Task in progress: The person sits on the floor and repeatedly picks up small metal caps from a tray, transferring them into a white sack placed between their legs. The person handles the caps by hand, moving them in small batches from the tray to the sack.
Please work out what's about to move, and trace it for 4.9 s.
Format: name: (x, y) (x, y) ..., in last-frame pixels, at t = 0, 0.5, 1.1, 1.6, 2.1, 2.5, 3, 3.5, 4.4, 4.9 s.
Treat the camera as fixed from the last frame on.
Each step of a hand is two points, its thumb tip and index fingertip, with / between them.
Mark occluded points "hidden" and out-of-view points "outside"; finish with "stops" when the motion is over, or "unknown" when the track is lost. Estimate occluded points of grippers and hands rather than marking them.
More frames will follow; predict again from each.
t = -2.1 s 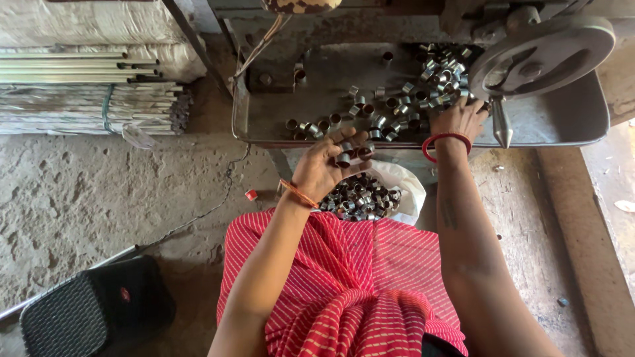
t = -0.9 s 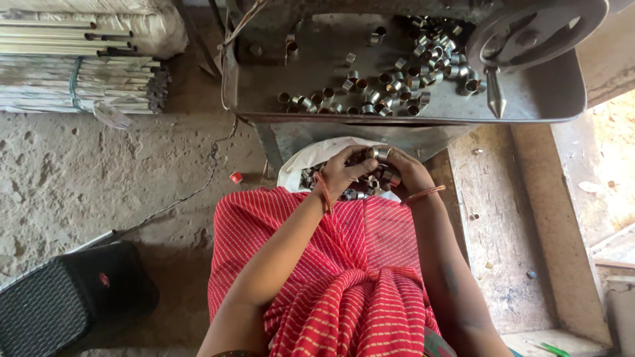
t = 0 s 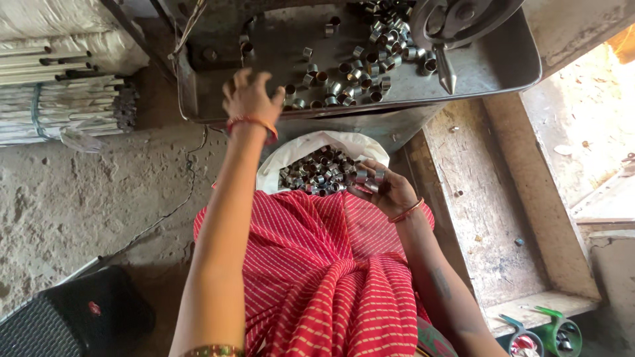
small bunch of shiny metal caps: (367, 178) (363, 185) (357, 166) (366, 169) (357, 176) (448, 136) hidden hidden hidden hidden
handful of shiny metal caps: (295, 98) (288, 97) (307, 165) (317, 169) hidden hidden hidden hidden hidden hidden
left hand: (280, 91)/(270, 81) (300, 101)/(285, 96) (294, 141)/(314, 148) (306, 149)/(321, 152) (350, 188)/(351, 166) (334, 132)/(333, 130) (283, 77)/(284, 71) (283, 85)/(283, 82) stops
right hand: (382, 166)/(365, 162) (371, 174)/(356, 173) (364, 160)/(350, 156) (373, 166)/(361, 154) (361, 173)/(352, 171) (449, 146)/(447, 133) outside outside outside (385, 79)/(399, 50)

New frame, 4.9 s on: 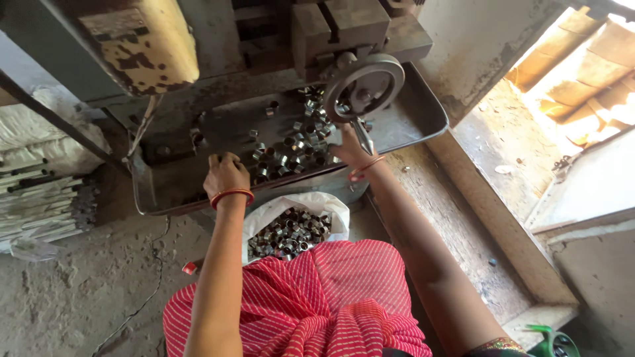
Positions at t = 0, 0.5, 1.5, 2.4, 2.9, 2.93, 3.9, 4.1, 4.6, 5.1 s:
handful of shiny metal caps: hidden hidden hidden hidden hidden hidden hidden (302, 212) (293, 221) (290, 224)
shiny metal cap: hidden hidden hidden hidden hidden hidden hidden hidden (329, 130) (335, 156)
left hand: (236, 163)/(235, 160) (237, 162)/(236, 160) (237, 164)/(236, 161) (235, 165)/(234, 162) (234, 166)/(233, 163) (234, 166)/(233, 163) (286, 186)/(305, 191) (280, 193)/(304, 197) (295, 226)/(299, 206) (287, 217)/(293, 205)
right hand: (327, 142)/(333, 117) (329, 141)/(326, 134) (579, 54)/(630, 16) (590, 49)/(621, 4) (596, 32)/(607, 12) (598, 35)/(610, 16) (337, 200)/(328, 183) (320, 192)/(320, 169) (312, 160)/(319, 135) (351, 158)/(347, 148)

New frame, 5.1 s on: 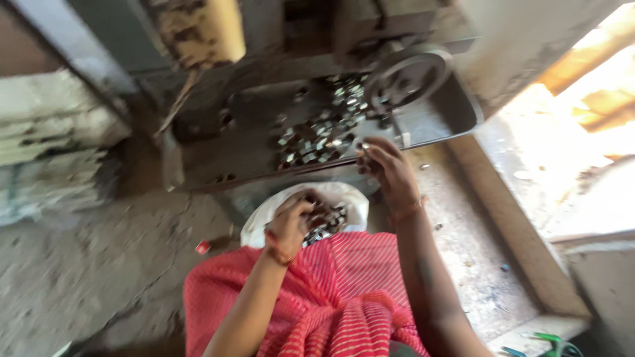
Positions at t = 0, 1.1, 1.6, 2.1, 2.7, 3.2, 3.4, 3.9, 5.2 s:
large handful of shiny metal caps: hidden hidden hidden (346, 105) (365, 104) (310, 195) (312, 220) (314, 234) (326, 240)
left hand: (309, 204)/(316, 193) (320, 212)/(326, 202) (266, 132)/(257, 122) (276, 134)/(261, 126) (277, 168)/(275, 155) (293, 180)/(302, 182) (298, 199)/(305, 205) (288, 218)/(295, 219) (287, 230)/(297, 233)
right hand: (378, 150)/(375, 140) outside (428, 92)/(437, 95) (313, 134)/(329, 109) (356, 101)/(363, 102) (308, 188)/(306, 177) (307, 216)/(307, 200) (321, 225)/(318, 215) (342, 233)/(340, 224)

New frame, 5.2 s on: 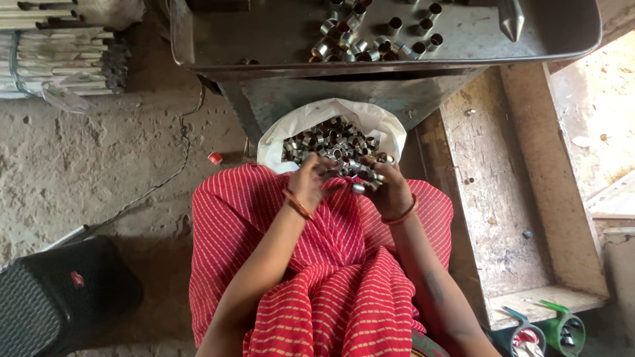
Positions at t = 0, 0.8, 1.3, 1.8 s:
large handful of shiny metal caps: (359, 173) (362, 167) (360, 167) (372, 163)
left hand: (316, 154)/(325, 161) (333, 163)/(348, 166) (333, 162)/(349, 166) (298, 146)/(289, 143)
right hand: (381, 167)/(379, 158) (387, 149)/(390, 142) (390, 152)/(389, 144) (376, 162)/(370, 153)

